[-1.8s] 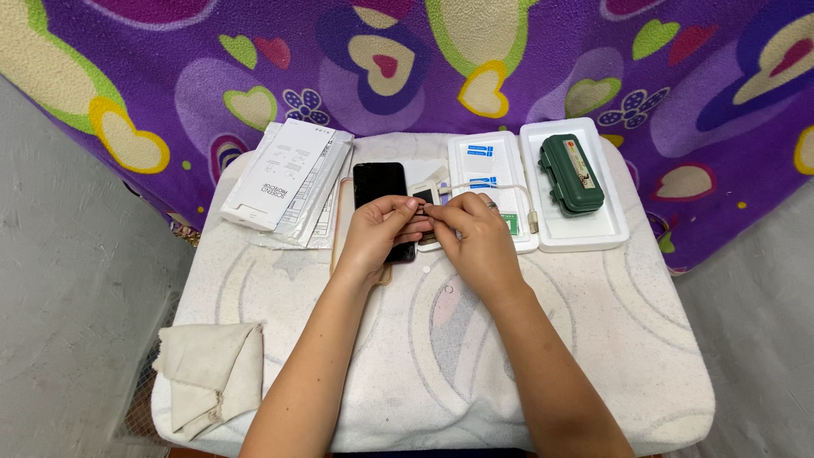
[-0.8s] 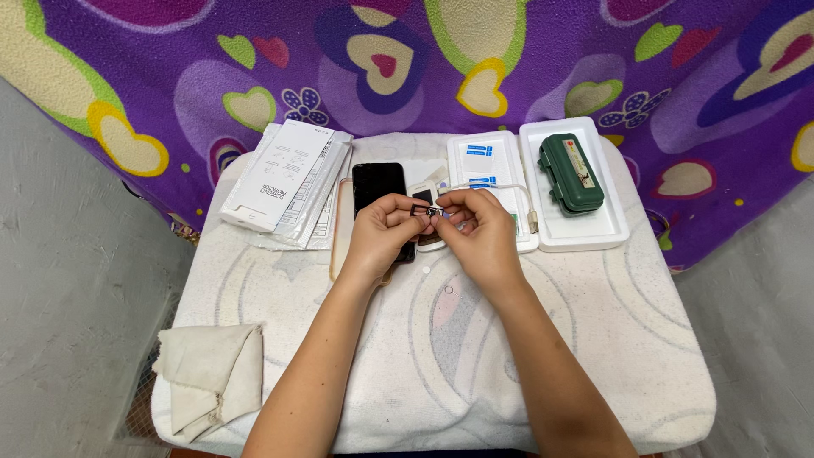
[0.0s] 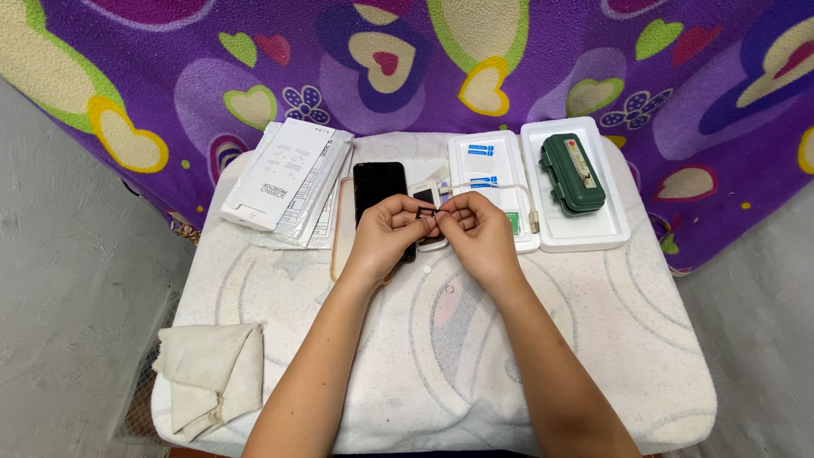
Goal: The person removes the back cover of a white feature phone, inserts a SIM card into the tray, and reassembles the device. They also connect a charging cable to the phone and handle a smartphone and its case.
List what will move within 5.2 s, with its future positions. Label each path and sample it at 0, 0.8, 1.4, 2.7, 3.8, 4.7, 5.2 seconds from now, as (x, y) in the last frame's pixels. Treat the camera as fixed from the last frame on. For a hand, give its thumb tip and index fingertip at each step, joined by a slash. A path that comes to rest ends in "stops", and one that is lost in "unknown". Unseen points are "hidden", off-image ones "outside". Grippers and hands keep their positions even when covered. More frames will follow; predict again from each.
small SIM card tray: (429, 211) (435, 209) (437, 210) (431, 198) (438, 194) (455, 187) (452, 190)
left hand: (432, 219)/(432, 210) (425, 209)/(432, 212) (433, 219)/(434, 217) (371, 193)/(352, 186) (359, 179)/(359, 163) (383, 191)/(375, 174) (356, 182)/(337, 166)
right hand: (441, 217)/(440, 212) (446, 209)/(444, 196) (442, 216)/(435, 200) (444, 208)/(443, 200) (454, 200)/(452, 193) (475, 191)/(472, 183) (471, 193)/(467, 186)

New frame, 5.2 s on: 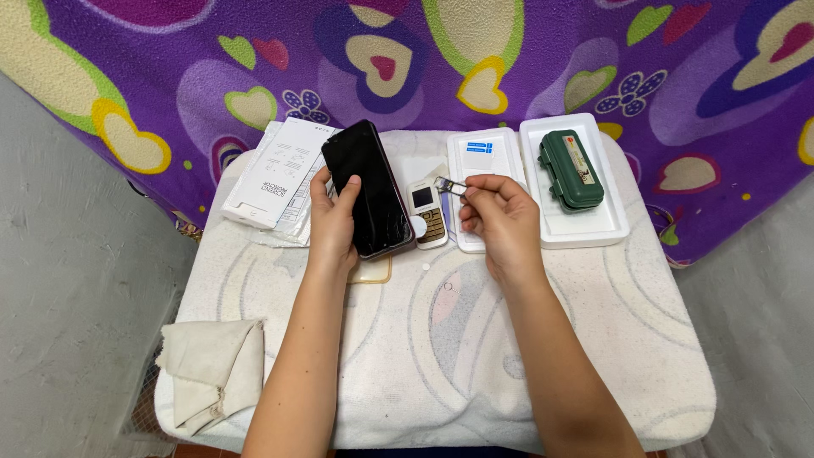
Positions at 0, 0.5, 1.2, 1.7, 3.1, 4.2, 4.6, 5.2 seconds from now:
small SIM card tray: (452, 187) (433, 196) (417, 229) (416, 233) (413, 223) (413, 230) (411, 227) (409, 221)
left hand: (356, 180)/(338, 164) (368, 182)/(374, 178) (344, 176)/(348, 176) (340, 174)/(351, 165) (359, 187)/(368, 186) (360, 189)/(366, 184) (357, 187)/(363, 183) (353, 184)/(360, 179)
right hand: (471, 190)/(467, 183) (453, 202)/(444, 196) (420, 215)/(419, 212) (415, 220)/(414, 221) (433, 218)/(427, 218) (430, 225)/(425, 226) (420, 221)/(416, 218) (416, 223)/(413, 208)

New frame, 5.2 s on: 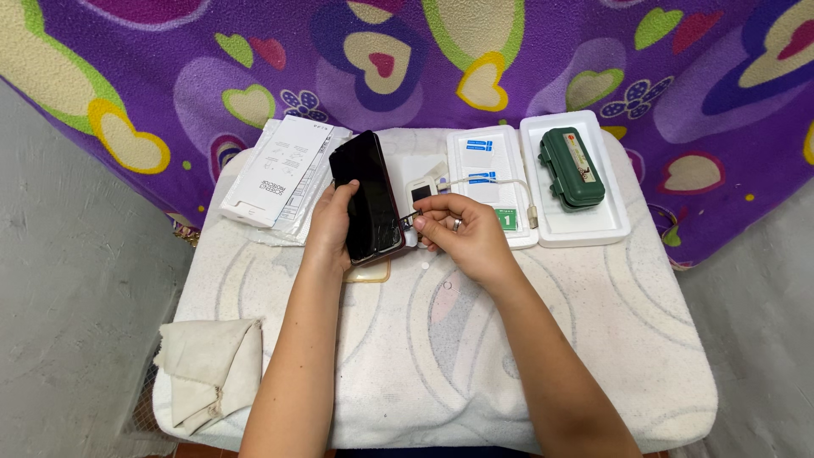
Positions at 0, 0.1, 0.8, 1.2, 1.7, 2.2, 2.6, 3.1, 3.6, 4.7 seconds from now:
right hand: (417, 221)/(414, 206) (415, 224)/(413, 210) (412, 230)/(412, 219) (408, 231)/(407, 222) (420, 216)/(406, 217) (416, 212)/(400, 218) (414, 210)/(397, 228) (410, 224)/(394, 232) (410, 225)/(401, 232) (414, 227)/(404, 233)

